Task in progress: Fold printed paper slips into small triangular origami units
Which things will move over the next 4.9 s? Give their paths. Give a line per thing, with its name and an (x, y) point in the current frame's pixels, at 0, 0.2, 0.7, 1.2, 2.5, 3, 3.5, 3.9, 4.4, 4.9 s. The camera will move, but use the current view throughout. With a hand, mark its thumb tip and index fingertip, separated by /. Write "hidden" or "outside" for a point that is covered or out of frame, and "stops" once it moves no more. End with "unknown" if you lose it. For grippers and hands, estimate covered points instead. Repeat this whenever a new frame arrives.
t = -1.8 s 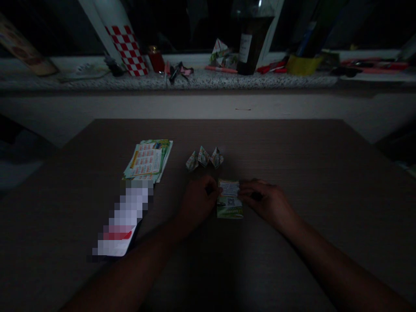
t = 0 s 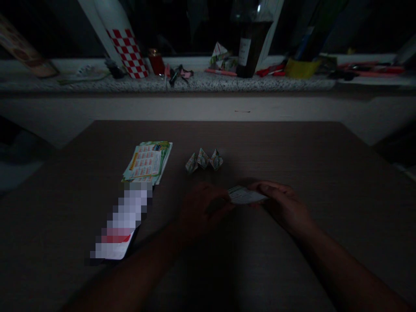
green and white printed paper slip: (246, 196) (242, 198) (239, 208) (234, 198) (241, 200) (240, 194) (239, 194) (240, 196) (242, 204) (238, 215)
left hand: (230, 206)/(230, 201) (238, 221)/(238, 214) (226, 199)/(226, 192) (232, 201)/(228, 198) (233, 207)/(236, 207) (223, 191)/(223, 190) (218, 187)/(216, 186) (221, 189)/(218, 191) (222, 191)/(218, 194) (231, 199)/(226, 202)
right hand: (260, 186)/(250, 189) (251, 195)/(249, 188) (246, 204)/(241, 192) (244, 206)/(241, 202) (251, 198)/(250, 198) (257, 189)/(260, 190) (255, 191)/(258, 194) (262, 188)/(260, 189) (266, 190)/(264, 198) (251, 229)/(238, 190)

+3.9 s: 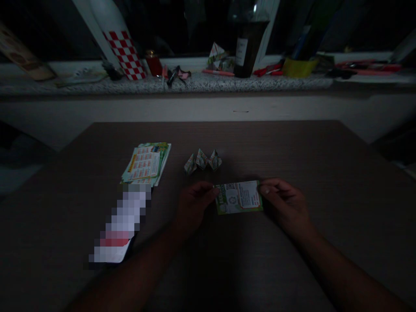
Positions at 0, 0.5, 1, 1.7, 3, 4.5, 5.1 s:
green and white printed paper slip: (239, 197) (240, 204) (237, 216) (246, 216) (237, 210) (231, 196) (236, 198)
left hand: (219, 190)/(217, 192) (221, 192)/(217, 195) (229, 200)/(225, 203) (235, 208)/(235, 208) (227, 199)/(227, 204) (218, 186)/(218, 189) (222, 196)/(223, 198)
right hand: (261, 188)/(259, 189) (264, 191)/(262, 198) (249, 231)/(236, 191) (238, 213)/(242, 195) (246, 206)/(245, 199) (241, 203)/(240, 205) (249, 199)/(248, 195)

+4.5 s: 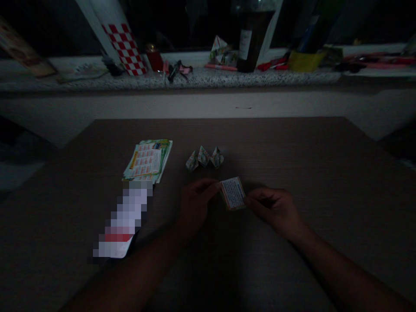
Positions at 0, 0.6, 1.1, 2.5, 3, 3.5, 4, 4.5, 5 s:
green and white printed paper slip: (233, 193) (238, 196) (241, 200) (245, 205) (248, 206) (249, 211) (255, 202) (253, 207) (257, 215)
left hand: (220, 184)/(220, 186) (225, 193)/(225, 195) (229, 203)/(233, 202) (232, 208)/(236, 203) (247, 220)/(247, 222) (242, 218)/(241, 219) (233, 207)/(234, 206) (247, 213)/(249, 213) (251, 220)/(256, 221)
right hand: (244, 200)/(243, 203) (252, 197)/(250, 193) (257, 206)/(256, 202) (261, 213)/(261, 218) (251, 221)/(255, 228) (254, 221)/(255, 229) (268, 212)/(271, 220) (269, 213)/(271, 217) (264, 220)/(265, 224)

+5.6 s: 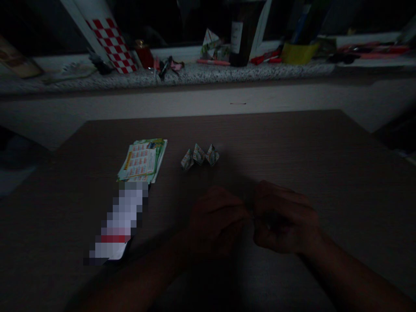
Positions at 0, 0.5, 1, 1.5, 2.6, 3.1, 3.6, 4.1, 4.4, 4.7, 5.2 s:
green and white printed paper slip: (249, 207) (247, 204) (246, 199) (231, 184) (241, 206) (258, 191) (238, 199) (233, 200) (231, 200) (229, 202) (234, 197)
left hand: (247, 221)/(252, 222) (232, 203)/(236, 203) (239, 208)/(241, 206) (242, 213)/(245, 205) (239, 207)/(233, 211) (215, 185)/(213, 187) (231, 191)/(231, 184) (230, 191)/(229, 186) (228, 189)/(226, 186) (228, 191)/(228, 189) (230, 197)/(228, 169)
right hand: (256, 218)/(259, 225) (266, 204)/(271, 209) (258, 206)/(260, 209) (248, 204)/(242, 202) (245, 217)/(247, 220) (272, 196)/(272, 198) (252, 192)/(252, 194) (247, 201)/(244, 192) (246, 206)/(244, 197) (244, 212)/(238, 200) (252, 198)/(250, 199)

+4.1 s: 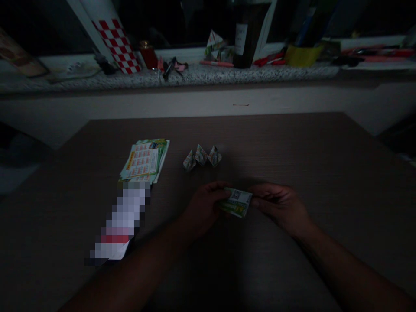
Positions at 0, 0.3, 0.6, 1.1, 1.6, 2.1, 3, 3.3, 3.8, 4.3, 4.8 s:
left hand: (233, 193)/(232, 188) (230, 191)/(229, 187) (230, 193)/(231, 190) (233, 199)/(231, 170) (233, 212)/(237, 214) (230, 218)/(242, 212) (229, 210)/(233, 207) (230, 201)/(229, 201) stops
right hand: (250, 204)/(247, 194) (249, 208)/(247, 199) (247, 215)/(241, 203) (255, 201)/(253, 202) (254, 200)/(244, 188) (246, 206)/(246, 199) (246, 210)/(235, 199) (244, 210)/(235, 199) (243, 206)/(238, 196) (245, 207)/(237, 196) (244, 208)/(234, 197)

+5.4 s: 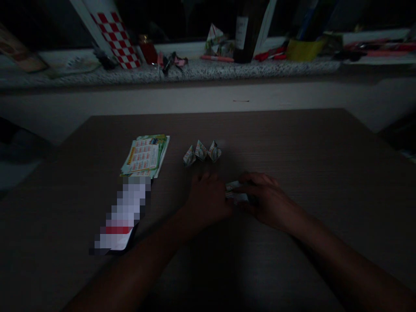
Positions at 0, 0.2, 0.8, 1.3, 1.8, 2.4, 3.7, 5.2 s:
green and white printed paper slip: (237, 192) (235, 192) (239, 193) (238, 187) (242, 193) hidden (250, 192) (238, 200)
left hand: (231, 198)/(223, 193) (223, 194)/(219, 193) (230, 205)/(235, 197) (233, 196)/(234, 196) (237, 200)/(235, 202) (242, 201)/(237, 203) (240, 195)/(235, 175) (236, 195)/(236, 190)
right hand: (242, 203)/(232, 191) (242, 202)/(232, 191) (244, 206)/(233, 192) (247, 201)/(242, 199) (250, 201)/(250, 200) (247, 205)/(247, 210) (269, 189)/(269, 191) (249, 212)/(246, 198)

